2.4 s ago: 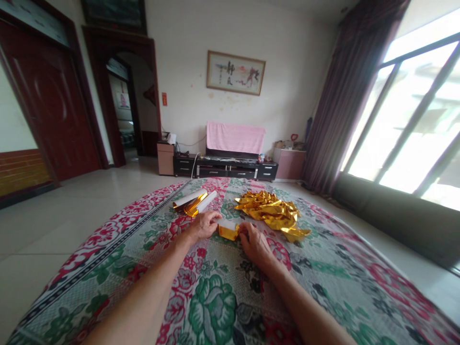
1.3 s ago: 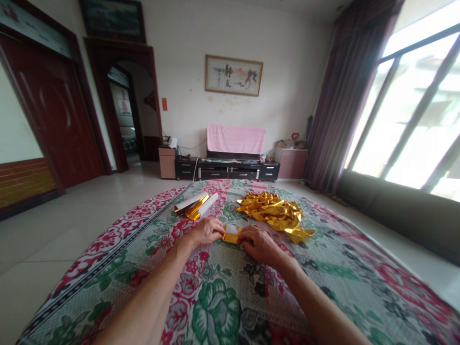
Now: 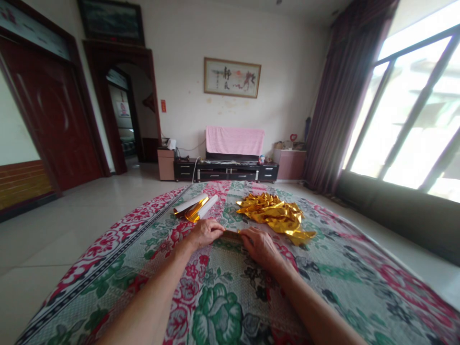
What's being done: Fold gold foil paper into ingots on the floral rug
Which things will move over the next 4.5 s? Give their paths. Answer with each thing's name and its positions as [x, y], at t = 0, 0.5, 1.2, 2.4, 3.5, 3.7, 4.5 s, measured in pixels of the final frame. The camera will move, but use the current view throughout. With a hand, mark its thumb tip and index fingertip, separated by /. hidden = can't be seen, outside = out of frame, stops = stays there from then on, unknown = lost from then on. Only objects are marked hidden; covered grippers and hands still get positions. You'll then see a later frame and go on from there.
left hand: [221, 232]/[225, 232] [222, 229]/[225, 228] [221, 230]/[227, 225] [226, 231]/[226, 238] [229, 230]/[229, 233] [230, 228]/[233, 231] [231, 229]/[235, 229]

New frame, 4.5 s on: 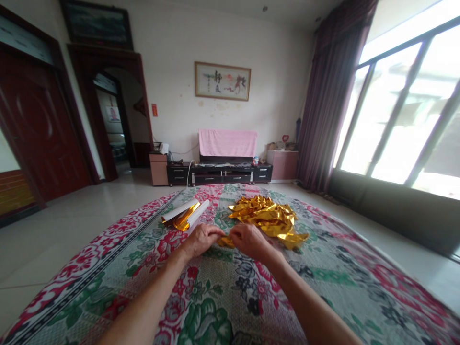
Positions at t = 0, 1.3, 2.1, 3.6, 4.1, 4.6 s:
gold foil paper piece: [226, 241] [228, 242] [223, 241] [224, 242] [229, 229] [226, 229]
left hand: [221, 236]/[226, 236] [217, 241]/[225, 231] [221, 237]/[222, 239] [219, 241]/[226, 239] [224, 231]/[229, 227] [222, 230]/[224, 225]
right hand: [235, 234]/[234, 243] [240, 236]/[237, 233] [233, 232]/[229, 227] [230, 235]/[229, 236] [238, 224]/[240, 220] [236, 226]/[234, 226]

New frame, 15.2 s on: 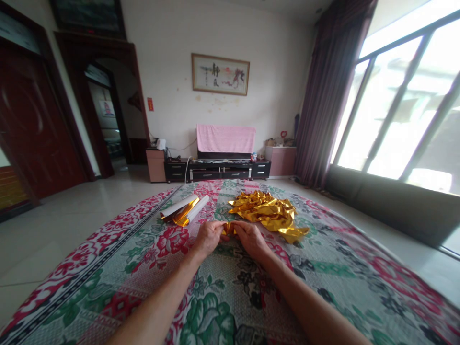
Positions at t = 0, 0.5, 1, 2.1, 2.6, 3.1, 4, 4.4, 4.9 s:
gold foil paper piece: [229, 228] [228, 228] [225, 224] [226, 227] [226, 229] [238, 226] [228, 193] [228, 194] [232, 196]
left hand: [224, 226]/[229, 223] [223, 226]/[226, 219] [217, 220]/[219, 229] [212, 229]/[218, 222] [211, 229]/[218, 225] [220, 228]/[226, 227] [216, 200]/[219, 198] [217, 197]/[220, 196] [222, 199]/[226, 198]
right hand: [235, 226]/[227, 225] [237, 225]/[230, 220] [241, 229]/[236, 216] [242, 231]/[236, 223] [241, 231]/[235, 226] [254, 228]/[246, 216] [253, 224]/[245, 216] [243, 229]/[233, 227] [242, 232]/[232, 230]

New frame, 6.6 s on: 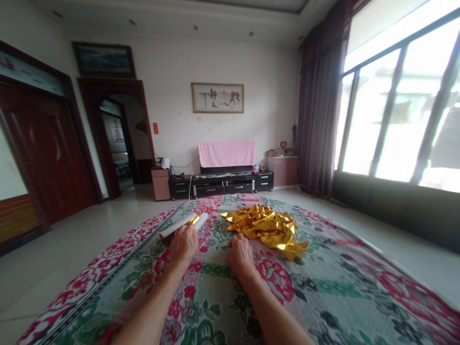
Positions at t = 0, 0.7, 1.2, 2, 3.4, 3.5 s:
white-backed gold foil sheet: [189, 225] [194, 222] [192, 222] [230, 225] [234, 262] [235, 263]
left hand: [194, 230]/[194, 227] [191, 233]/[195, 226] [190, 232]/[192, 229] [214, 243]/[220, 241] [215, 262]/[221, 262] [215, 261]/[220, 263]
right hand: [236, 248]/[229, 248] [220, 254]/[210, 245] [220, 250]/[211, 245] [224, 231]/[229, 223] [248, 266]/[234, 251] [251, 269]/[235, 257]

